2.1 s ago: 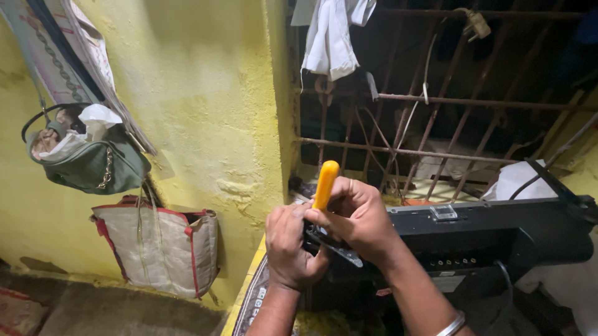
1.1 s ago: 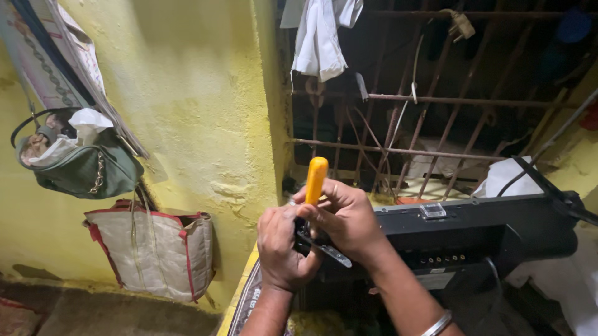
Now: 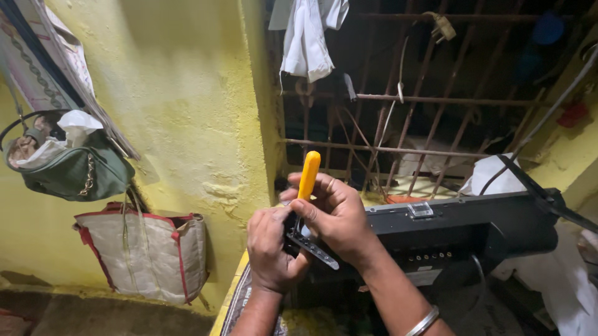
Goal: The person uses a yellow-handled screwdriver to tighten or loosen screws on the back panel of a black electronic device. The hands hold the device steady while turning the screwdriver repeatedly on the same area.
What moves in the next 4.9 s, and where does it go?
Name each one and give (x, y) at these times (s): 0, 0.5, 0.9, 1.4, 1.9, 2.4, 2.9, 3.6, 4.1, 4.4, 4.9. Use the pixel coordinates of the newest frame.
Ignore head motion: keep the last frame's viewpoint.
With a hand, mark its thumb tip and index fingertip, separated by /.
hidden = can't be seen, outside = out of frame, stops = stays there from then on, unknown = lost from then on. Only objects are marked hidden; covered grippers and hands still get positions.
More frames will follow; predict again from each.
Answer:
yellow-handled screwdriver: (306, 183) (299, 188) (305, 189) (302, 189) (299, 187) (302, 195) (301, 198) (298, 198) (290, 192) (299, 198) (291, 195)
left hand: (316, 238)/(291, 206) (313, 240)/(289, 207) (312, 240)/(290, 206) (313, 241)/(288, 210) (314, 240)/(290, 207) (308, 239)/(293, 214) (312, 236)/(293, 214) (310, 236)/(298, 211) (313, 234)/(289, 215) (310, 234)/(292, 206) (312, 234)/(293, 222)
right hand: (296, 205)/(293, 180) (295, 205)/(294, 191) (293, 208)/(285, 194) (292, 211)/(287, 198) (296, 208)/(292, 185) (293, 217)/(291, 192) (288, 218)/(287, 203) (289, 218)/(291, 202) (290, 213)/(285, 204) (287, 220)/(292, 199) (290, 217)/(281, 200)

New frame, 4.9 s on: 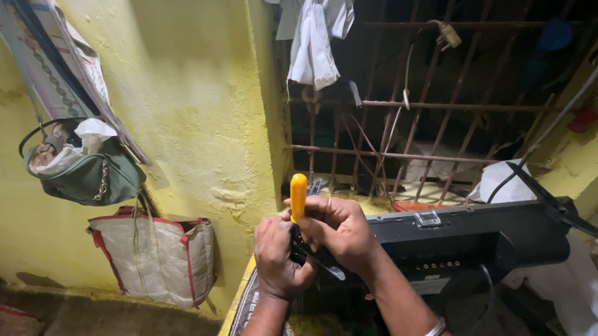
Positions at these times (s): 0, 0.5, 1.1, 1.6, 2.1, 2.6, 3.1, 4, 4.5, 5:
yellow-handled screwdriver: (298, 203) (305, 199) (297, 199) (308, 199) (315, 192) (314, 205) (299, 208) stops
left hand: (319, 242)/(300, 230) (323, 246)/(301, 219) (321, 247)/(298, 222) (323, 248)/(299, 219) (321, 249)/(298, 213) (322, 251)/(298, 212) (322, 247)/(296, 218) stops
right hand: (297, 224)/(289, 207) (293, 225)/(291, 196) (300, 218)/(292, 209) (297, 221)/(314, 169) (300, 212)/(326, 160) (315, 191)/(332, 168) (299, 184)/(293, 166) (288, 194)/(300, 180) (288, 194)/(296, 179) (283, 194)/(293, 180)

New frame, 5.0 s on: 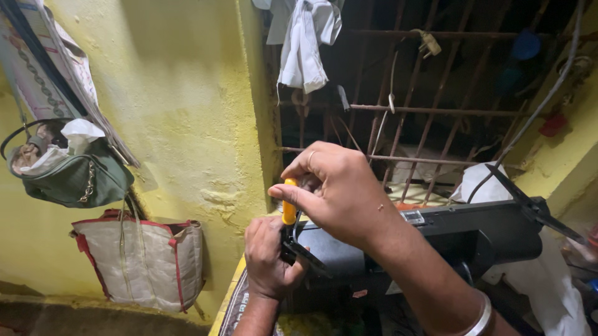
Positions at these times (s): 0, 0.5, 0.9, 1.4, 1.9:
right hand: (277, 192)/(287, 178) (280, 190)/(286, 175) (278, 190)/(290, 175) (281, 192)/(286, 176) (276, 187)/(275, 175)

